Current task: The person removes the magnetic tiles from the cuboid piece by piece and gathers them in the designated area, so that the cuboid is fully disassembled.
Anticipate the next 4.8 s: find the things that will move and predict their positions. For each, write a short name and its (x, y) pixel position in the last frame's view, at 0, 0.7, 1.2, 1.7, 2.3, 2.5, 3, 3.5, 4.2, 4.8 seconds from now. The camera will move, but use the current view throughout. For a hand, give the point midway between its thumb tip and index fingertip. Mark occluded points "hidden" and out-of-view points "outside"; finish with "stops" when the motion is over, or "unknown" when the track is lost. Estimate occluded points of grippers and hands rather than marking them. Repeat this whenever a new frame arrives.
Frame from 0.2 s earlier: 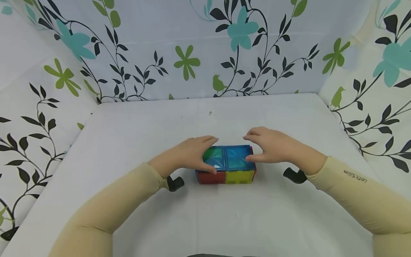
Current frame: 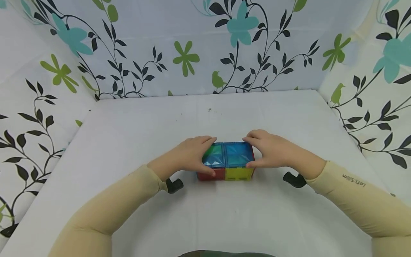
blue square magnetic tile: (239, 154) (239, 154) (239, 154) (239, 154) (239, 154) (239, 154) (239, 154) (233, 148) (233, 146) (232, 140)
right hand: (241, 152) (238, 154) (233, 151) (232, 151) (233, 151) (233, 151) (233, 151) (233, 151) (234, 147) (235, 140)

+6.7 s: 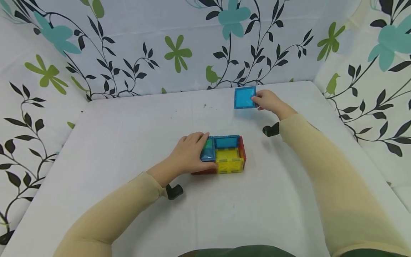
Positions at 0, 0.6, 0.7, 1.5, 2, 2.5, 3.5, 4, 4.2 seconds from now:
blue square magnetic tile: (245, 98) (242, 105) stops
red square magnetic tile: (242, 152) (242, 152) (242, 152) (242, 152) (242, 152) (241, 152) (248, 152) (252, 155) (252, 155)
right hand: (249, 100) (249, 107) (249, 108) (247, 99) (235, 132) (237, 144) (249, 149) (257, 154) (258, 154)

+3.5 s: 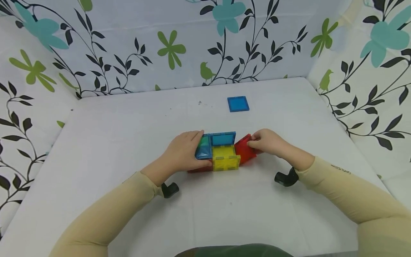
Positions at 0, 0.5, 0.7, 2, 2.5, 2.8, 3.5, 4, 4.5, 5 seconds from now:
red square magnetic tile: (245, 149) (248, 153) (248, 153) (267, 100) stops
yellow square magnetic tile: (227, 163) (227, 163) (227, 163) (227, 163) (227, 163) (227, 163) (227, 163) (227, 163) (226, 164) (237, 154)
right hand: (245, 146) (253, 151) (254, 151) (273, 96) (272, 101) (272, 99) (247, 119) (230, 159) (234, 163) (247, 152)

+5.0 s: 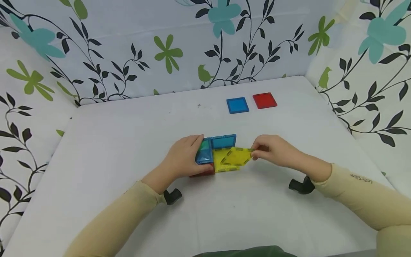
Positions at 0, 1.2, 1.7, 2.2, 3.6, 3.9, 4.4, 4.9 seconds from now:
yellow square magnetic tile: (237, 156) (295, 96) (292, 96) (288, 98) stops
blue square magnetic tile: (223, 142) (223, 142) (223, 142) (223, 142) (224, 141) (231, 134) (244, 124) (244, 128)
right hand: (248, 154) (302, 98) (301, 100) (277, 92) (228, 137) (238, 131) (251, 126) (252, 131)

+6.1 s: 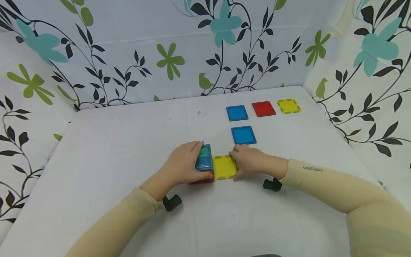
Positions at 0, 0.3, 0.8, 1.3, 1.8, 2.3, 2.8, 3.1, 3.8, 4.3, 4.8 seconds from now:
yellow square magnetic tile: (225, 167) (225, 167) (226, 166) (227, 164) (260, 137) (275, 128) (273, 131) stops
right hand: (227, 167) (227, 167) (227, 167) (231, 159) (262, 133) (278, 125) (278, 129) (278, 129) (221, 143) (204, 162) (204, 163)

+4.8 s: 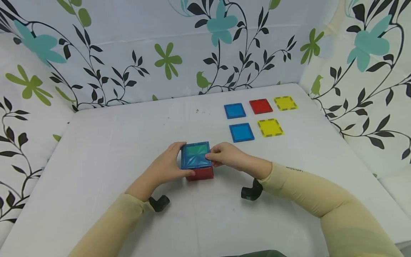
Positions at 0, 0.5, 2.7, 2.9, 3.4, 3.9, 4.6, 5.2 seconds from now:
blue square magnetic tile: (196, 155) (196, 155) (299, 123) (298, 123) (297, 124) (293, 124) stops
right hand: (203, 159) (203, 160) (307, 124) stops

